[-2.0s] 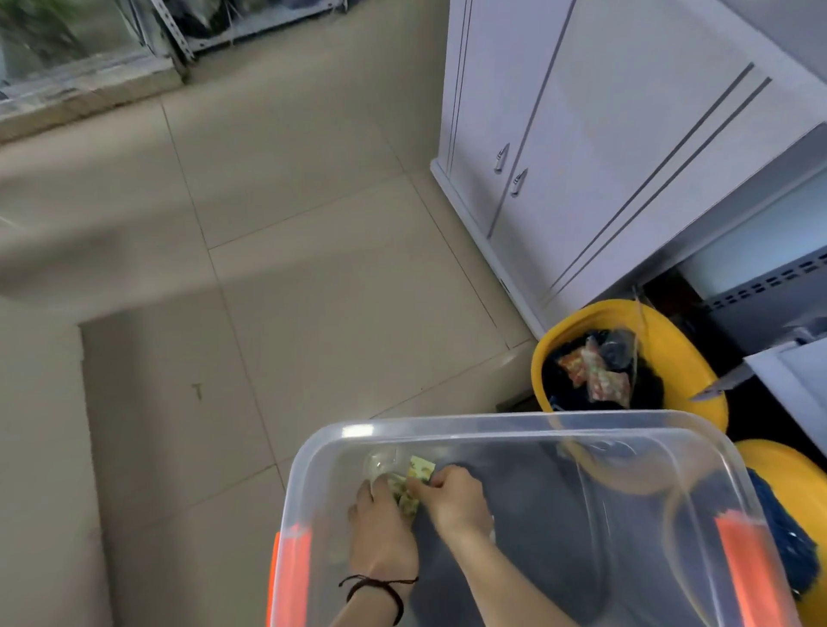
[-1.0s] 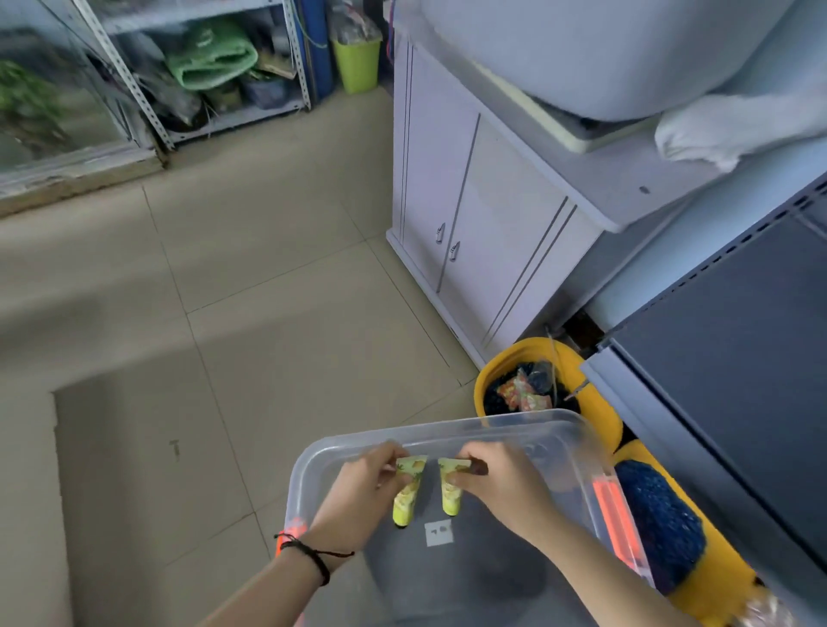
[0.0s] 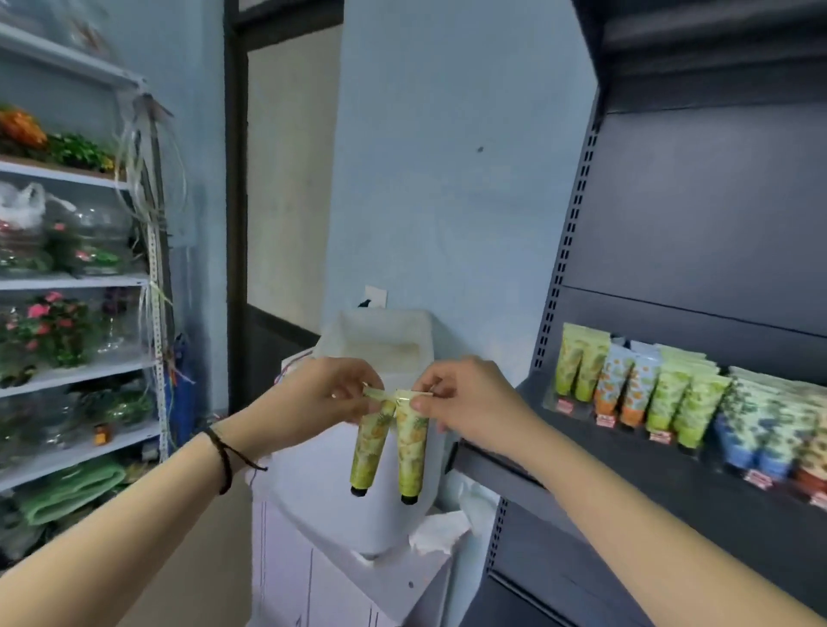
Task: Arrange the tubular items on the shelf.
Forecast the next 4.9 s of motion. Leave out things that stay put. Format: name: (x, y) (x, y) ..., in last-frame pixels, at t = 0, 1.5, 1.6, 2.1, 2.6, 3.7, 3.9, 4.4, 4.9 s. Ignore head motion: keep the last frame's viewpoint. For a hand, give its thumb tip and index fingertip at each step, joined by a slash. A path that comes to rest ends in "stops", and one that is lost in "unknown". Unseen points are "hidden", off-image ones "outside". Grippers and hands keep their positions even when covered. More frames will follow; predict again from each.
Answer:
yellow-green hand cream tube: (370, 443) (561, 373) stops
yellow-green hand cream tube: (411, 449) (597, 372) stops
left hand: (382, 406)/(383, 402) (571, 339)/(572, 338) (573, 341)/(574, 338) (575, 308)/(566, 323) (574, 311)/(577, 309) (575, 319)/(574, 316) (568, 321)/(572, 320) (563, 321)/(567, 323) (596, 336)/(585, 335)
right hand: (410, 403)/(410, 404) (598, 343)/(595, 344) (597, 346)/(594, 347) (631, 294)/(629, 296) (606, 332)/(603, 332) (597, 316)/(603, 319) (593, 336)/(597, 335) (600, 337)/(601, 334) (597, 334)/(604, 336)

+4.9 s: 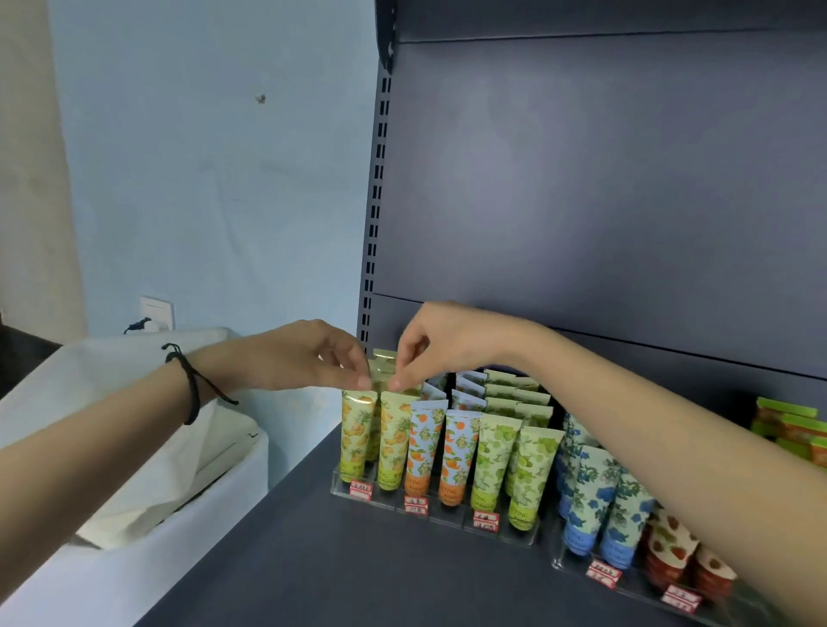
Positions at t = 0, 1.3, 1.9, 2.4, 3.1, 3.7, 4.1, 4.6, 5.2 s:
left hand: (379, 391)/(372, 385) (388, 350)/(380, 353) (439, 391)/(440, 390) (446, 376)/(444, 373) (411, 363)/(418, 359) (404, 337)/(407, 340) (384, 334)/(391, 338) (383, 344)/(389, 343) (367, 378)/(367, 376)
right hand: (384, 386)/(399, 382) (459, 344)/(455, 342) (438, 370)/(444, 365) (444, 358)/(445, 356) (434, 385)/(440, 380) (438, 345)/(443, 344) (409, 361)/(413, 358) (406, 348)/(416, 350) (393, 385)/(400, 381)

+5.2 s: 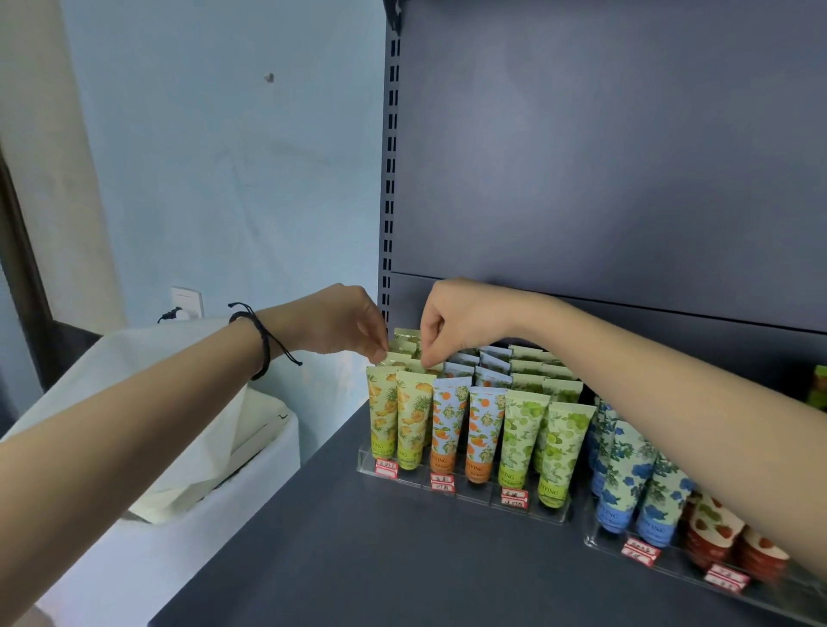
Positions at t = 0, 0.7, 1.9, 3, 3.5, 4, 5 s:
left hand: (389, 357)/(389, 354) (445, 339)/(448, 338) (461, 319)/(466, 326) (528, 347)/(531, 337) (497, 361)/(496, 356) (493, 358)/(487, 357) (468, 391)/(453, 382)
right hand: (416, 363)/(423, 359) (489, 356)/(504, 350) (496, 337)/(500, 332) (549, 363)/(553, 355) (520, 367)/(524, 361) (519, 362)/(525, 358) (472, 389)/(491, 382)

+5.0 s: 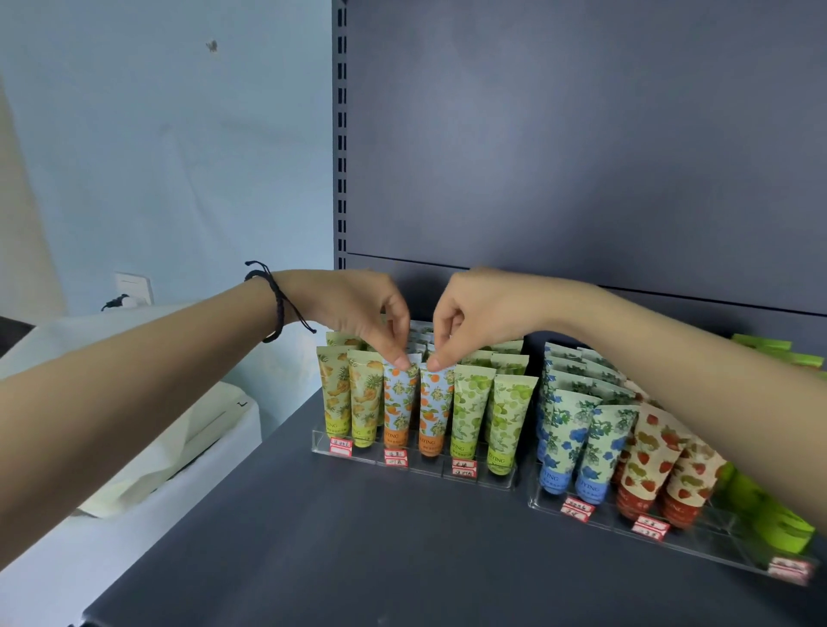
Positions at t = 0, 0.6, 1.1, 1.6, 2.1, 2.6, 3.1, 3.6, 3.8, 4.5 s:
left hand: (417, 367)/(404, 359) (389, 372)/(391, 355) (363, 377)/(368, 361) (439, 320)/(432, 325) (471, 324)/(474, 329) (491, 334)/(481, 331) (561, 344)/(565, 335) (567, 350)/(559, 341) (579, 341)/(574, 329) (558, 367)/(557, 359)
right hand: (421, 365)/(440, 357) (443, 358)/(465, 352) (452, 376)/(474, 370) (503, 369)/(512, 362) (507, 349)/(506, 347) (519, 333)/(530, 332) (594, 354)/(595, 347) (587, 356)/(594, 350) (588, 367)/(610, 358) (594, 378)/(595, 369)

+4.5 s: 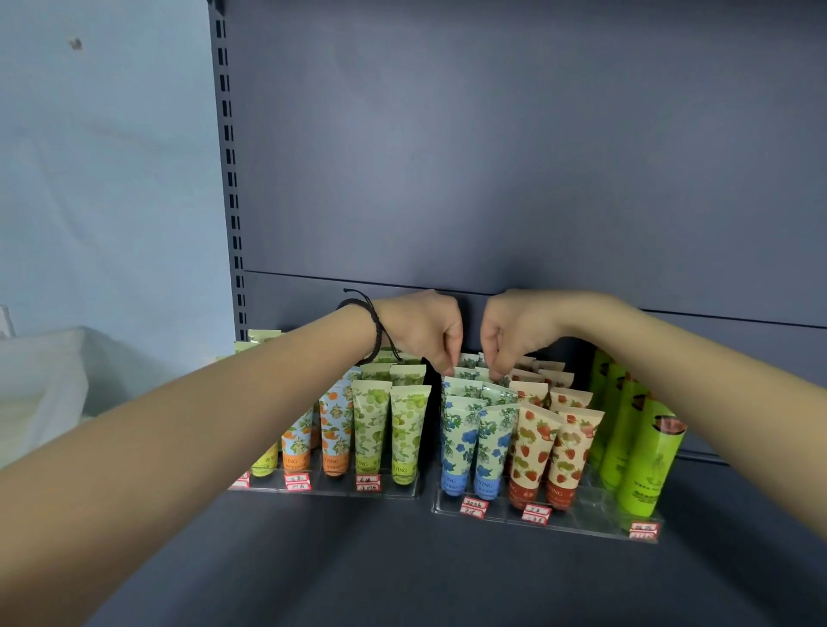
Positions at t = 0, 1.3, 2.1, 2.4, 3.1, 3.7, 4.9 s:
left hand: (455, 373)/(456, 365) (509, 328)/(500, 336) (471, 358)/(465, 356) (463, 384)/(461, 375) (465, 388)/(461, 381) (464, 409)/(456, 399) (562, 419)/(537, 407)
right hand: (486, 381)/(488, 372) (529, 353)/(530, 349) (504, 356)/(509, 355) (485, 379)/(493, 377) (484, 389)/(484, 390) (487, 418)/(496, 407) (558, 412)/(567, 405)

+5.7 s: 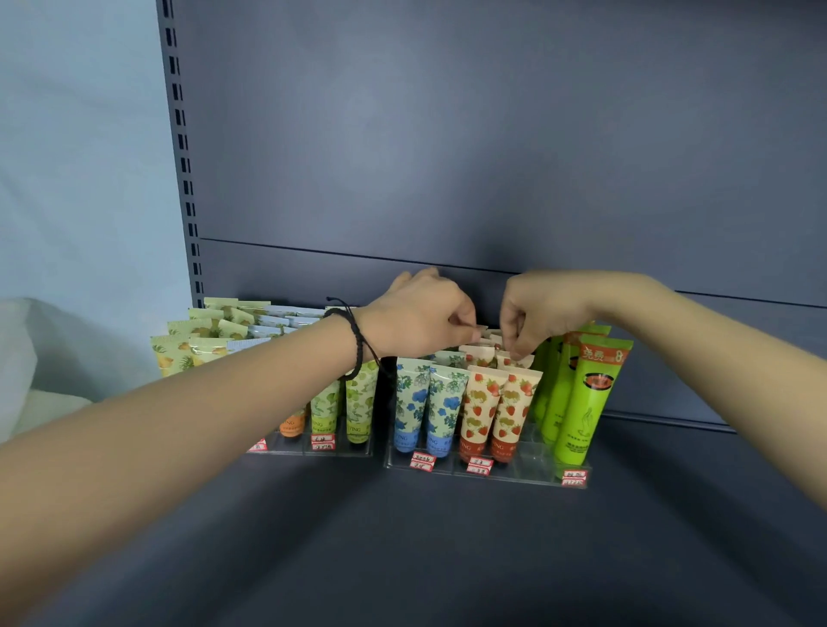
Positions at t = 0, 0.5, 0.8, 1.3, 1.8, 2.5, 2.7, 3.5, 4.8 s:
left hand: (483, 326)/(477, 329) (422, 306)/(429, 313) (412, 293)/(418, 300) (374, 275)/(375, 285) (329, 282)/(335, 288) (354, 347)/(360, 333) (347, 349)/(355, 332) (331, 339)/(333, 328) (302, 327)/(307, 320)
right hand: (507, 362)/(509, 357) (503, 341)/(500, 337) (499, 346)/(501, 341) (497, 334)/(503, 331) (495, 329)/(498, 323) (526, 319)/(533, 321) (497, 352)/(501, 352) (425, 368)/(438, 363) (358, 350)/(361, 352)

